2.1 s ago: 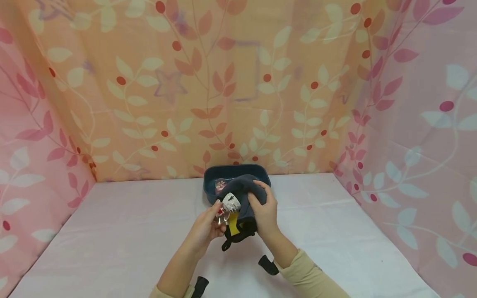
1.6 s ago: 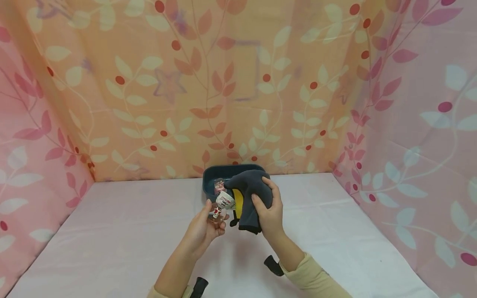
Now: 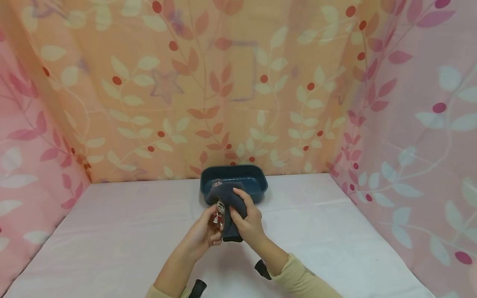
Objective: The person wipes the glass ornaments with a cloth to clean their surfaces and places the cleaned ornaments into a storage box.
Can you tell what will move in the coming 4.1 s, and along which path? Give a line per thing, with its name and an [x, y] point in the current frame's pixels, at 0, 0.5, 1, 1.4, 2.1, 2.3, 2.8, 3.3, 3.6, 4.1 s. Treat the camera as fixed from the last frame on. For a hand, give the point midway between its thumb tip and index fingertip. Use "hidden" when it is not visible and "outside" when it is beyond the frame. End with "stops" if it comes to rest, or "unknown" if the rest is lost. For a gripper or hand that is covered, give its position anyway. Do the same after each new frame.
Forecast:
dark gray and yellow cloth: [232, 209] [237, 204] [237, 214] [240, 206] [242, 209] [245, 199] [242, 203] [268, 196] [283, 200] [284, 207]
snow globe with white base: [219, 214] [223, 215] [226, 218] [222, 214] [228, 208] [223, 203] [226, 201] [220, 197] [225, 186] [237, 184]
left hand: [219, 212] [222, 216] [227, 220] [221, 216] [224, 206] [219, 200] [222, 198] [215, 193] [222, 181] [235, 180]
right hand: [230, 199] [240, 189] [235, 196] [241, 191] [247, 189] [254, 184] [245, 190] [274, 179] [289, 182] [291, 189]

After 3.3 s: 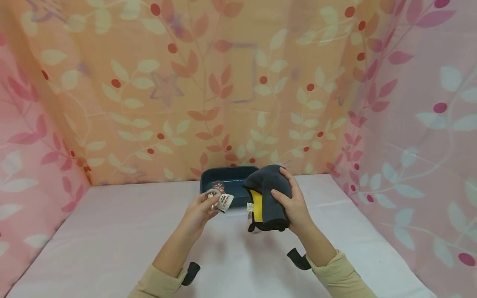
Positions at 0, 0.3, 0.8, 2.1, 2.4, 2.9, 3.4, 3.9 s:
dark gray and yellow cloth: [268, 198] [284, 201] [285, 209] [288, 211] stops
snow globe with white base: [220, 199] [225, 188] [236, 185] stops
left hand: [216, 195] [222, 183] [235, 181] [229, 177] [224, 184] [229, 208] [244, 225] [257, 228]
right hand: [275, 180] [289, 184] [291, 190] [294, 194] [294, 192] [297, 191] stops

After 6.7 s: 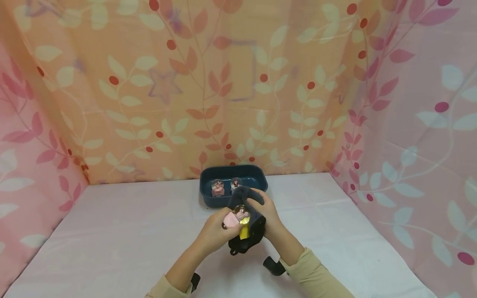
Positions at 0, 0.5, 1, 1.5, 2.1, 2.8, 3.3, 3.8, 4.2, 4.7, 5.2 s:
dark gray and yellow cloth: [249, 219] [257, 202] [243, 208] [243, 208] [249, 208] [240, 209] [238, 213] [242, 214] [246, 219] [239, 210] [240, 211]
snow globe with faceted pink base: [236, 218] [230, 207] [231, 218] [232, 214] [224, 208] [228, 214] [227, 221] [230, 219] [230, 223] [223, 216] [228, 219]
left hand: [239, 225] [230, 209] [231, 210] [229, 214] [220, 207] [231, 212] [228, 215] [227, 220] [228, 220] [226, 215] [227, 215]
right hand: [246, 195] [267, 184] [239, 199] [246, 193] [257, 189] [238, 194] [234, 206] [244, 197] [247, 194] [239, 198] [241, 202]

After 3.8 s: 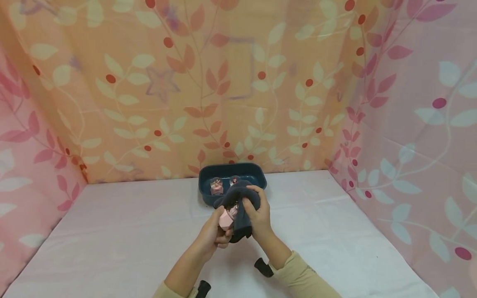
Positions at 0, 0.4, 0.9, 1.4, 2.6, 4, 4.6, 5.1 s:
snow globe with faceted pink base: [229, 217] [228, 220] [222, 214] [227, 216] [222, 210] [226, 214] [222, 214] [221, 211]
left hand: [226, 218] [227, 218] [225, 213] [225, 212] [223, 214] [226, 217] [223, 218] [221, 204]

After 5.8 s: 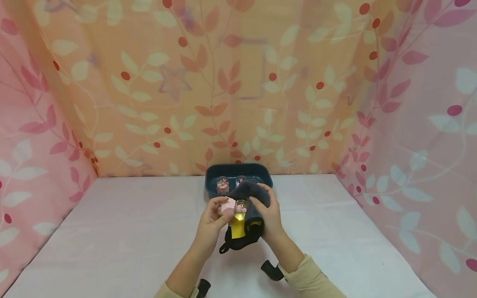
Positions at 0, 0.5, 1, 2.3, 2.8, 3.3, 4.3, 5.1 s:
dark gray and yellow cloth: [247, 214] [246, 207] [247, 214] [243, 213] [247, 205] [243, 210] [245, 210] [254, 204]
snow globe with faceted pink base: [233, 208] [230, 202] [230, 203] [229, 218] [226, 212] [230, 216] [232, 211] [231, 209]
right hand: [252, 191] [251, 191] [252, 192] [243, 193] [249, 193] [241, 198] [244, 199] [261, 191]

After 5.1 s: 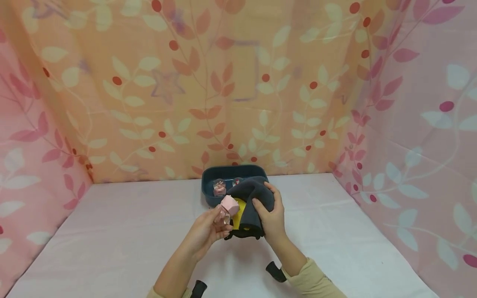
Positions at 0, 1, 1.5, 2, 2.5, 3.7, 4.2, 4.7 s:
dark gray and yellow cloth: [250, 206] [245, 213] [243, 211] [246, 212] [244, 212] [245, 217] [247, 217] [243, 219]
left hand: [223, 211] [227, 215] [225, 215] [226, 218] [225, 214] [230, 220] [224, 212] [225, 214]
right hand: [257, 193] [247, 197] [241, 201] [247, 197] [244, 201] [246, 200] [250, 201] [244, 202]

